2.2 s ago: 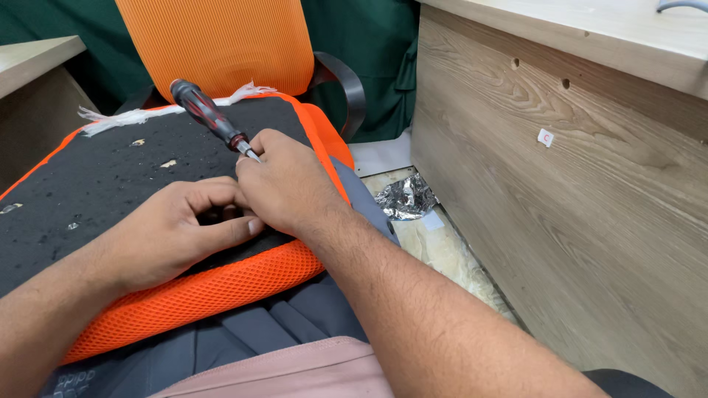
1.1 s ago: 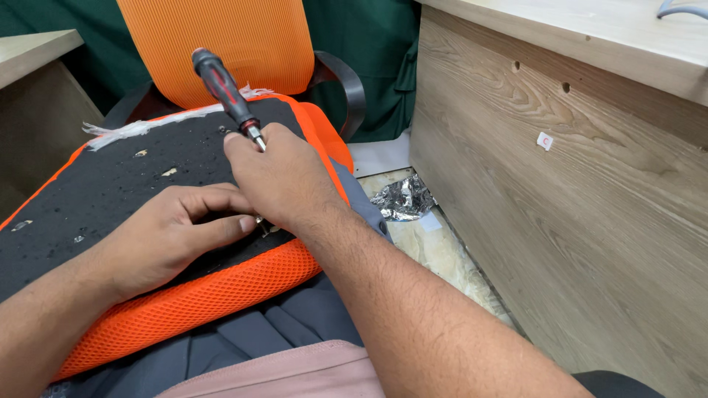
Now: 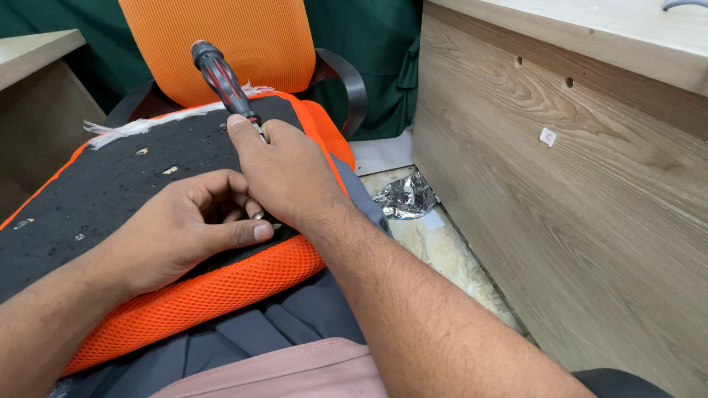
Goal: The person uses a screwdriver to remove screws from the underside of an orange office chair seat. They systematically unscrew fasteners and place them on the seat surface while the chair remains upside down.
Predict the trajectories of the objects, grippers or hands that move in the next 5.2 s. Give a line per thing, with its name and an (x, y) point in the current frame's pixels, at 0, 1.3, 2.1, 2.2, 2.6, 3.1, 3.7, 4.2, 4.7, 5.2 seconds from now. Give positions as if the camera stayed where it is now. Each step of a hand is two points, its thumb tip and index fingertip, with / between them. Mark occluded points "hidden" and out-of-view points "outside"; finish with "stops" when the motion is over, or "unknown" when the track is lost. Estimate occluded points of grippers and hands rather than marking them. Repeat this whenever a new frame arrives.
left hand: (262, 229)/(263, 208) (270, 227)/(269, 228) (268, 221)/(274, 224) (264, 229)/(250, 230) (262, 228)/(242, 229) (262, 228)/(259, 226) (272, 225)/(240, 228) (278, 218)/(245, 237) (262, 229)/(243, 233) (269, 225)/(246, 225)

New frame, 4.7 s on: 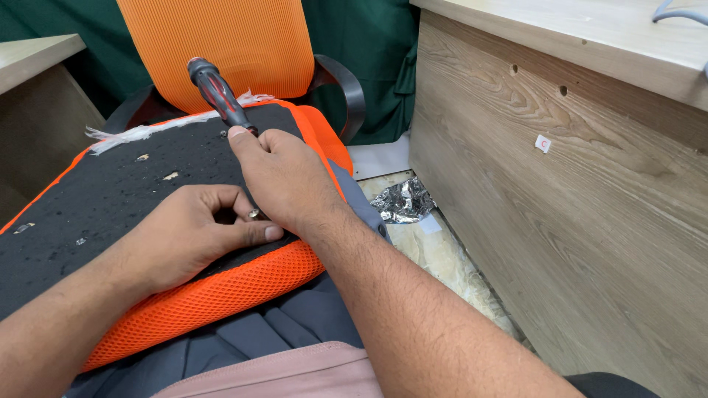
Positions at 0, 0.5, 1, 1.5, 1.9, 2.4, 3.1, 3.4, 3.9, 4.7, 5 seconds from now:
black and red screwdriver: (240, 122) (241, 121) (242, 122) (242, 121) (242, 120) (244, 122) (243, 121) (243, 122) (247, 118) (250, 145) (239, 109)
brass-coloured screw: (254, 214) (255, 214) (254, 213) (256, 214) (254, 212) (255, 212) (256, 212) (256, 214) (198, 174) hidden hidden
orange chair seat with black underside: (159, 220) (159, 220) (159, 220) (159, 220) (159, 220) (159, 220) (159, 220) (159, 220) (159, 220) (188, 222) (189, 224)
left hand: (263, 236)/(244, 240) (270, 231)/(247, 231) (268, 233)/(248, 246) (268, 236)/(256, 236) (284, 228)/(258, 236) (280, 227)/(250, 242) (270, 230)/(259, 237) (275, 231)/(266, 234) (232, 172)/(233, 188) (203, 221)/(211, 201) (210, 227)/(224, 206)
right hand: (237, 128)/(252, 173) (240, 131)/(252, 176) (238, 128)/(253, 174) (241, 130)/(254, 175) (238, 126)/(250, 171) (240, 129)/(256, 175) (240, 127)/(257, 175) (240, 128)/(255, 173) (245, 125)/(258, 174) (245, 156)/(279, 172) (250, 118)/(246, 151)

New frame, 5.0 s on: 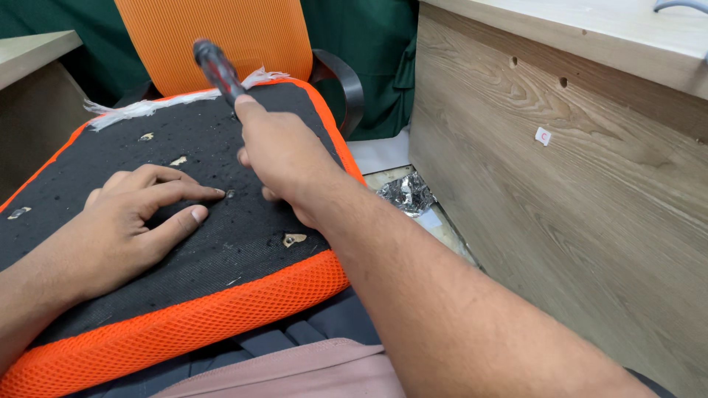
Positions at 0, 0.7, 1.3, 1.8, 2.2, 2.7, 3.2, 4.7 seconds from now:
black and red screwdriver: (236, 96) (195, 112) (188, 109) (181, 113) (195, 112) (194, 110) (173, 115) (186, 109)
left hand: (206, 217)/(221, 196) (225, 193)/(206, 200) (222, 198)/(213, 201) (224, 196)/(214, 198) (223, 192)/(213, 202) (224, 192)/(217, 198) (224, 191)/(218, 191) (222, 193)/(215, 199)
right hand: (246, 105)/(243, 141) (192, 137)/(201, 140) (195, 137)/(198, 140) (190, 146)/(202, 140) (200, 139)/(205, 136) (193, 145)/(208, 127) (185, 144)/(196, 119) (196, 144)/(197, 143)

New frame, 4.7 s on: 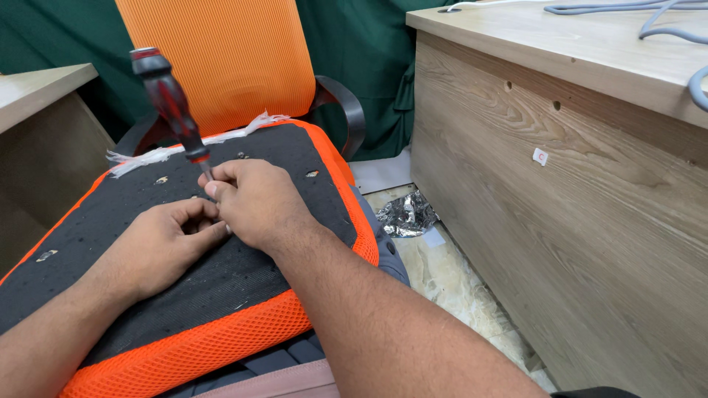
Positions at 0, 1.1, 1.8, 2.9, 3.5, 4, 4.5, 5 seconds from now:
black and red screwdriver: (196, 149) (177, 164) (185, 154) (203, 145) (183, 161) stops
left hand: (229, 224)/(221, 230) (216, 223)/(215, 206) (220, 221)/(215, 225) (221, 224)/(216, 225) (220, 228)/(214, 225) (220, 226)/(213, 227) (222, 225)/(217, 219) (221, 227)/(217, 221)
right hand: (206, 181)/(205, 179) (206, 207)/(205, 195) (208, 197)/(200, 188) (216, 204)/(210, 188) (203, 208)/(199, 193) (201, 209)/(200, 194) (200, 208)/(200, 195) (205, 204)/(206, 195)

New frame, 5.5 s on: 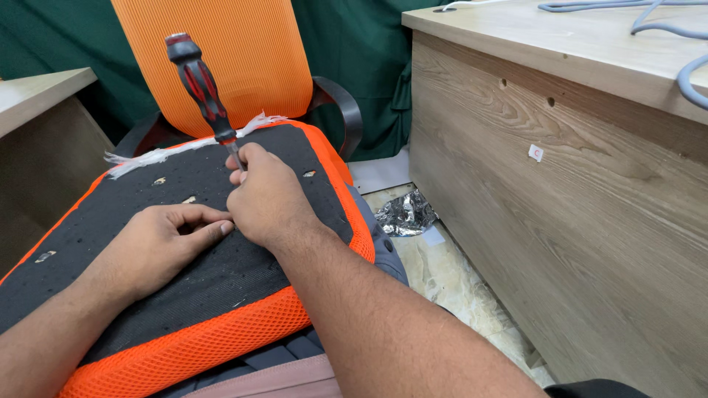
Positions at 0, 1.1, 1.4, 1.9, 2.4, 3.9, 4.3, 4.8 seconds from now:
black and red screwdriver: (225, 133) (207, 207) (209, 207) (209, 210) (209, 208) (196, 213) (213, 206) (185, 214)
left hand: (231, 224)/(229, 227) (201, 226)/(194, 204) (198, 229)/(192, 206) (198, 231)/(191, 208) stops
right hand: (245, 185)/(236, 168) (235, 223)/(236, 219) (232, 217)/(247, 207) (227, 217)/(245, 203) (226, 227)/(250, 215) (222, 222)/(235, 217) (218, 254)/(221, 230) (213, 233)/(219, 222)

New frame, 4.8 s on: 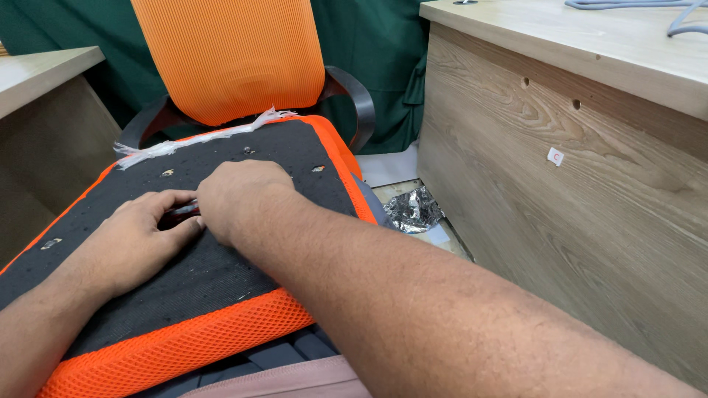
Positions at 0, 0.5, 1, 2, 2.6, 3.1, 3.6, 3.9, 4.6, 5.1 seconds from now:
black and red screwdriver: (196, 207) (216, 204) (216, 210) (220, 209) (213, 211) (192, 199) stops
brass-coloured screw: hidden hidden hidden hidden hidden (175, 245) (175, 240) (173, 226) (188, 190) hidden
left hand: (206, 220)/(197, 200) (207, 221)/(199, 195) (207, 222)/(198, 206) (210, 225)/(199, 207) (206, 220)/(199, 206) (176, 222)/(169, 196) (170, 247)/(185, 241) (170, 229)/(174, 222) (181, 204)/(171, 173) (236, 225)/(237, 220)
right hand: (224, 228)/(230, 216) (223, 226)/(253, 220) (222, 230)/(251, 226) (229, 234)/(260, 227) (230, 213)/(243, 203) (234, 231)/(232, 228) (242, 221)/(238, 223) (230, 214)/(213, 213) (207, 206)/(194, 179) (239, 220)/(246, 187)

